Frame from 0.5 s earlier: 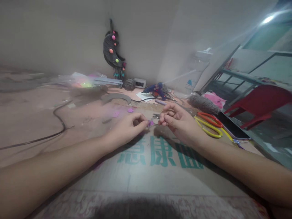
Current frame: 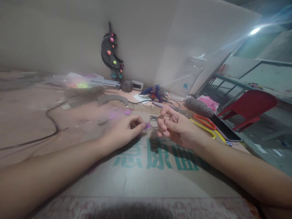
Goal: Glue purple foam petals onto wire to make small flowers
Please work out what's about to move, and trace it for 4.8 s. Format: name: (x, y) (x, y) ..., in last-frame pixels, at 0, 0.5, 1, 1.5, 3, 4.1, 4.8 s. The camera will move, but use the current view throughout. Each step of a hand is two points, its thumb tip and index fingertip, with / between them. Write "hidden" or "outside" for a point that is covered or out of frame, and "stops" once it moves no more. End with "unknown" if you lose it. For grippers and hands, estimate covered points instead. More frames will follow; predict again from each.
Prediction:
blue hot glue gun: (154, 92) (154, 92) (154, 92) (154, 92) (154, 92) (154, 92) (157, 85)
right hand: (165, 122)/(164, 117) (161, 128)/(160, 120) (160, 131)/(158, 123) (160, 118)/(157, 114) (152, 128)/(147, 123) (170, 101)/(170, 100) (155, 93)/(156, 92)

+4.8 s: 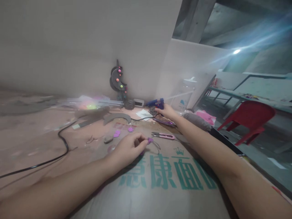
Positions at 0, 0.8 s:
purple foam flower on gray wire: (150, 141) (145, 135)
blue hot glue gun: (156, 104) (177, 130)
left hand: (148, 141)/(147, 146) (145, 135)/(141, 142)
right hand: (155, 110)/(156, 109) (171, 134)/(172, 140)

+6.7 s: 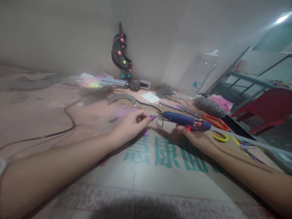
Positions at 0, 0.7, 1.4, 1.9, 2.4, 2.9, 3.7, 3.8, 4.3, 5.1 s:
purple foam flower on gray wire: (152, 117) (154, 119) (154, 118) (153, 118) (154, 119) (156, 123) (156, 126) (156, 127) (157, 125) (156, 119)
blue hot glue gun: hidden (172, 86) (160, 92) stops
left hand: (152, 118)/(147, 124) (152, 120)/(148, 125) (152, 119)/(149, 125) (152, 119)/(148, 125) (152, 120)/(148, 126) (153, 124)/(150, 129) (155, 127)/(152, 132) (156, 127)/(152, 132) (155, 126)/(151, 131) (155, 120)/(150, 126)

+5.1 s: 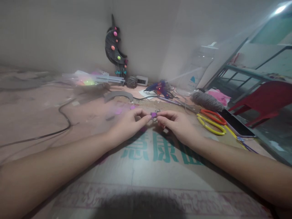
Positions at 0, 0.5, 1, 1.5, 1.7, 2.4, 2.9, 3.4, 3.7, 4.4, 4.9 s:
purple foam flower on gray wire: (154, 115) (155, 119) (154, 120) (152, 128) (153, 125) (155, 122) stops
left hand: (152, 117)/(148, 123) (154, 121)/(150, 127) (154, 122)/(151, 128) (150, 125)/(156, 124) (149, 121)/(149, 123) (154, 123)/(149, 132) stops
right hand: (156, 118)/(155, 119) (156, 117)/(157, 122) (155, 120)/(156, 123) (152, 129)/(156, 133) (154, 126)/(156, 129) (158, 119)/(159, 126) (173, 105)/(166, 109) (165, 115)/(167, 112) (165, 116)/(167, 113) (164, 117)/(166, 114) (165, 117)/(169, 117)

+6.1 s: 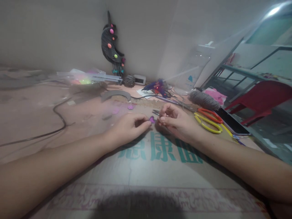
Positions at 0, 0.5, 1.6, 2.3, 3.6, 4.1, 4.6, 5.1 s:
left hand: (151, 123)/(146, 130) (150, 122)/(146, 131) (150, 122)/(146, 131) (150, 122)/(147, 130) (151, 123)/(147, 129) (151, 123)/(147, 131) (152, 123)/(153, 118) (151, 123)/(152, 122)
right hand: (160, 120)/(166, 113) (163, 115)/(167, 111) (161, 119)/(166, 117) (165, 111)/(164, 119) (170, 113)/(168, 115) (152, 124)/(158, 128) (155, 117)/(161, 126) (153, 120)/(160, 127)

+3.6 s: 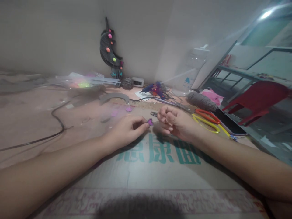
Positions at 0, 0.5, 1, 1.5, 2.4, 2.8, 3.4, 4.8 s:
purple foam flower on gray wire: (150, 122) (152, 122) (153, 120) (150, 120) (151, 124) (150, 126) (150, 139) (154, 134)
left hand: (149, 125)/(146, 131) (149, 125)/(145, 133) (150, 125)/(150, 120) (148, 125)/(149, 124) (149, 126)/(151, 123) (146, 127)/(148, 128) (144, 117)/(146, 118) (153, 134)/(150, 134)
right hand: (166, 115)/(165, 116) (150, 126)/(156, 129) (152, 120)/(159, 128) (150, 122)/(158, 129) (153, 123)/(157, 130) (149, 124)/(156, 131) (166, 120)/(158, 135) (172, 116)/(169, 124)

